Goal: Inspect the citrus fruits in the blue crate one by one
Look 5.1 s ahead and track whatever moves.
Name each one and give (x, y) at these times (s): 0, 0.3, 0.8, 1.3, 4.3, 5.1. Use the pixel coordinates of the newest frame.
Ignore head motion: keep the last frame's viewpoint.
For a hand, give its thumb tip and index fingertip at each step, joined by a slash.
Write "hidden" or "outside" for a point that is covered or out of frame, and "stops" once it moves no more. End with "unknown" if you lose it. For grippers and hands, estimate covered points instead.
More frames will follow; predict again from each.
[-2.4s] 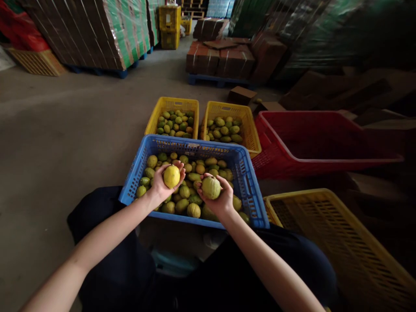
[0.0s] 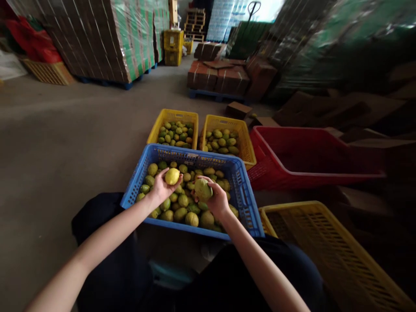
yellow lemon: (172, 176) (169, 174) (170, 202) (168, 200) hidden hidden
pale green lemon: (203, 189) (200, 182) (189, 204) (187, 204) hidden hidden
left hand: (169, 168)/(175, 166) (166, 166)/(169, 159) (163, 194)/(169, 186) (160, 193)/(167, 186) (176, 211)/(174, 213) (165, 187)/(170, 183)
right hand: (208, 182)/(200, 177) (206, 175)/(199, 169) (196, 198)/(192, 192) (193, 198)/(190, 191) unknown

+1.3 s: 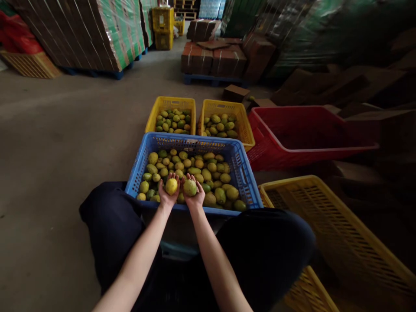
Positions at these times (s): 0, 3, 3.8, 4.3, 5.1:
small green-and-yellow lemon: hidden hidden (168, 179) (156, 180) (171, 166)
left hand: (163, 180)/(169, 172) (179, 196)/(178, 197) (167, 173)/(171, 169) (153, 174)/(158, 168) (170, 158)/(177, 155)

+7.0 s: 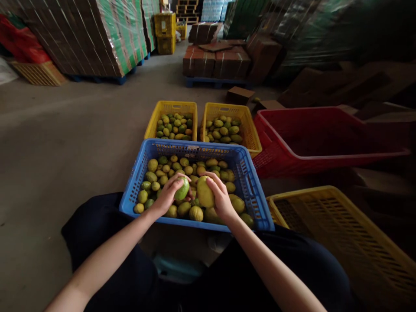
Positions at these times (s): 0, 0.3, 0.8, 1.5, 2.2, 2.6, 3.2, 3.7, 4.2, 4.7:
small green-and-yellow lemon: (181, 188) (178, 188) (176, 187) (185, 181) (188, 182) (186, 179) (182, 178) (188, 185) (186, 187) (185, 187)
large yellow-green lemon: (205, 192) (207, 191) (207, 192) (207, 184) (207, 188) (203, 187) (196, 189) (201, 198) (200, 201) (203, 197)
left hand: (185, 179)/(188, 181) (181, 177)/(186, 180) (175, 178)/(180, 180) (193, 190)/(187, 173) (192, 194)/(185, 171) (183, 180)/(182, 174) (182, 176)/(180, 178) (183, 179)/(186, 181) (186, 184)/(191, 177) (190, 187)/(188, 182)
right hand: (206, 178)/(200, 177) (207, 176)/(203, 176) (208, 178)/(203, 180) (196, 191)/(205, 173) (197, 198)/(207, 176) (204, 194)/(205, 176) (204, 187)/(199, 184) (202, 189)/(197, 187) (198, 193)/(200, 190) (196, 189)/(200, 188)

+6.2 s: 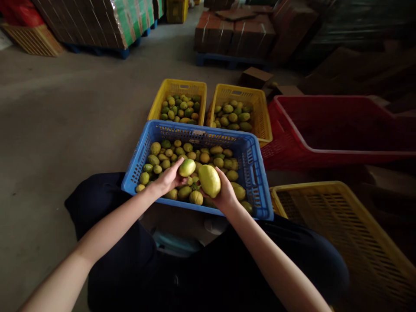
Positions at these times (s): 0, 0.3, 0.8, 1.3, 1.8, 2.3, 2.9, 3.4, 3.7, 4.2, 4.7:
large yellow-green lemon: (209, 180) (211, 171) (217, 168) (219, 168) (224, 164) (215, 167) (210, 173) (205, 174) (215, 168) (214, 169) (206, 172)
left hand: (188, 156)/(192, 169) (198, 171)/(192, 158) (199, 174)/(192, 158) (197, 175)/(195, 161) (195, 176)/(198, 164) (193, 168)/(193, 157) (188, 159)/(195, 160) (189, 160)/(192, 168) (197, 176)/(190, 161) (192, 173)/(189, 159) (183, 161)/(184, 161)
right hand: (213, 165)/(205, 172) (206, 171)/(210, 162) (204, 178)/(221, 159) (207, 175)/(224, 158) (216, 169)/(226, 156) (213, 172)/(218, 162) (212, 164)/(207, 167) (206, 168)/(204, 171) (203, 179)/(220, 163) (206, 182)/(216, 161) (213, 179)/(211, 169)

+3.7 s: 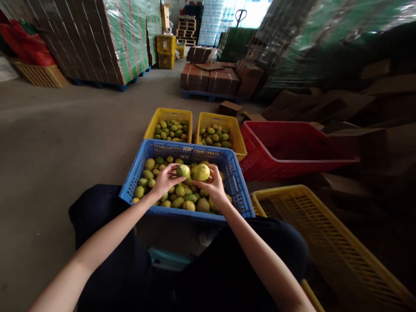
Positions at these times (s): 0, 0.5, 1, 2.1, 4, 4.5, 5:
small green-and-yellow lemon: (183, 172) (184, 172) (180, 172) (180, 175) (166, 193) stops
large yellow-green lemon: (201, 172) (200, 172) (195, 175) (193, 178) hidden (220, 184) (220, 185)
left hand: (187, 178)/(181, 168) (183, 176)/(181, 166) (176, 168)/(176, 169) (179, 175)/(180, 175) (168, 198)/(167, 192) (165, 197)/(164, 193) (164, 199)/(162, 194)
right hand: (193, 181)/(205, 169) (195, 183)/(202, 167) (200, 179)/(198, 173) (198, 176)/(195, 176) unknown

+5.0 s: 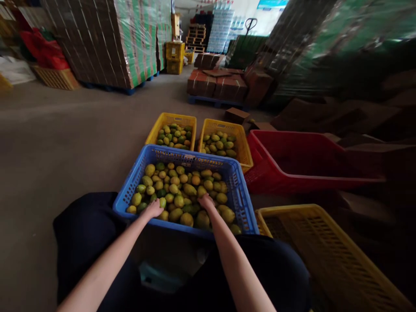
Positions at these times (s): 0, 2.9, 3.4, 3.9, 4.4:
large round yellow lemon: (202, 192) (254, 185) (209, 191) (198, 204) (198, 203)
small yellow-green lemon: hidden (205, 196) (166, 181) (151, 193) (155, 194)
left hand: (161, 208)/(159, 203) (206, 189)/(206, 188) (167, 167)/(172, 174) (155, 179)/(157, 184) (158, 180)/(160, 185)
right hand: (193, 195)/(198, 191) (267, 177)/(248, 175) (210, 183)/(207, 183) (195, 205)/(196, 195) (197, 205)/(197, 189)

